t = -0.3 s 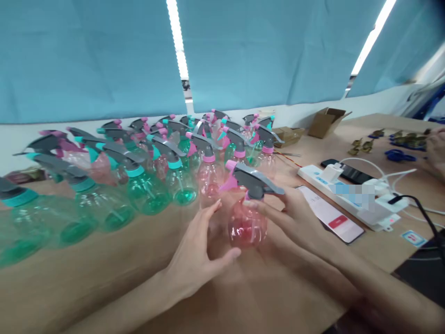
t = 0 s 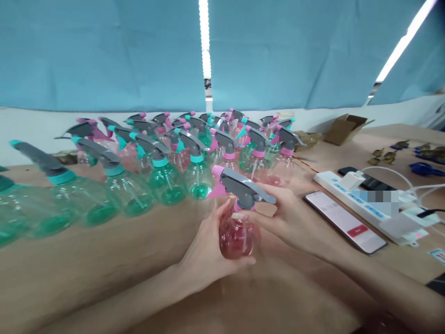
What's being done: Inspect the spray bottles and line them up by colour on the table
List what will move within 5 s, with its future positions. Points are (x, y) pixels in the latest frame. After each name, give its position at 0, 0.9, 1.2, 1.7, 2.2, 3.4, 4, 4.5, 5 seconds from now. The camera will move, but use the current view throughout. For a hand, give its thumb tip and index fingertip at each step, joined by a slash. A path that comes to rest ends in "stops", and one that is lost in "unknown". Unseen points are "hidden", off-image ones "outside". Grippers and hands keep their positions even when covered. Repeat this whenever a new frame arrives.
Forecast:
pink spray bottle: (238, 225) (238, 214) (240, 199) (240, 197) (241, 197) (242, 201) stops
left hand: (250, 259)/(232, 200) (249, 254)/(236, 204) (229, 239)/(223, 209) (227, 237)/(224, 215) stops
right hand: (239, 218)/(245, 213) (220, 192)/(219, 188) (230, 178)/(227, 177) (232, 176)/(232, 183) (232, 177)/(234, 184) (225, 193)/(229, 196) (228, 190)/(234, 191) (233, 195)/(236, 191) unknown

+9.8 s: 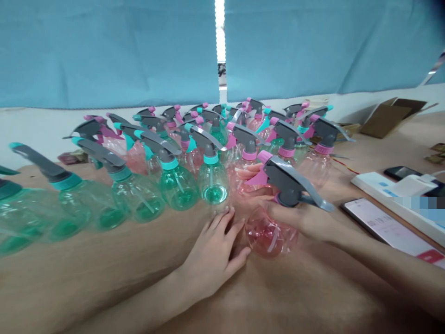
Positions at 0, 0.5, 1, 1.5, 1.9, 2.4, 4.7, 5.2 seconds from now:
right hand: (268, 203)/(252, 191) (265, 204)/(265, 203) (268, 208)/(255, 201) (270, 205)/(268, 206) (271, 209)/(266, 209) (263, 205)/(248, 189) (259, 202)/(255, 201) (260, 219)/(261, 201)

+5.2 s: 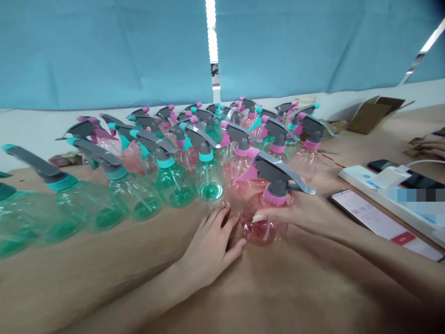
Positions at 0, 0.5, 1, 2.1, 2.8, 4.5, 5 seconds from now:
pink spray bottle: (268, 210) (303, 210) (374, 149) (343, 150) (350, 160) hidden hidden
left hand: (243, 241)/(241, 217) (242, 238)/(238, 216) (232, 234)/(232, 212) (226, 231)/(229, 209) (207, 259)/(214, 235) outside unknown
right hand: (254, 211)/(254, 194) (289, 207)/(284, 200) (361, 140)/(357, 143) (330, 146)/(334, 138) (240, 230)/(230, 219) outside outside

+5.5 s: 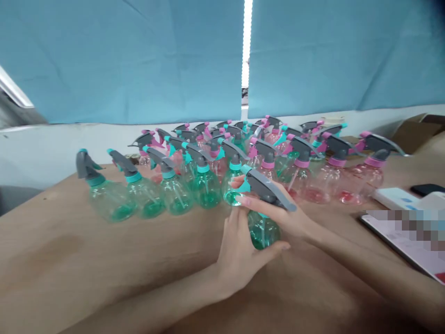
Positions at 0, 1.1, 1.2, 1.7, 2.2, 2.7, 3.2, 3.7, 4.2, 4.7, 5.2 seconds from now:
green spray bottle: (265, 219) (266, 214) (267, 213) (265, 213) (265, 213) (265, 213) (270, 209) (269, 212) (266, 211) stops
left hand: (288, 243)/(261, 202) (250, 266)/(248, 227) (249, 264)/(248, 227) (247, 257)/(248, 229) stops
right hand: (241, 201)/(236, 187) (256, 194)/(257, 208) (257, 195)/(262, 211) (253, 200)/(244, 194) unknown

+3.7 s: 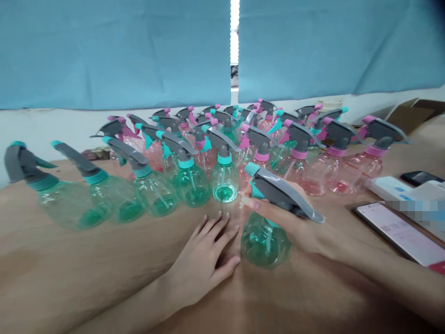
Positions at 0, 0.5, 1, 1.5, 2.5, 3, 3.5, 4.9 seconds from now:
right hand: (246, 202)/(253, 205) (244, 207)/(236, 192) (244, 210)/(232, 187) (242, 212)/(236, 196) unknown

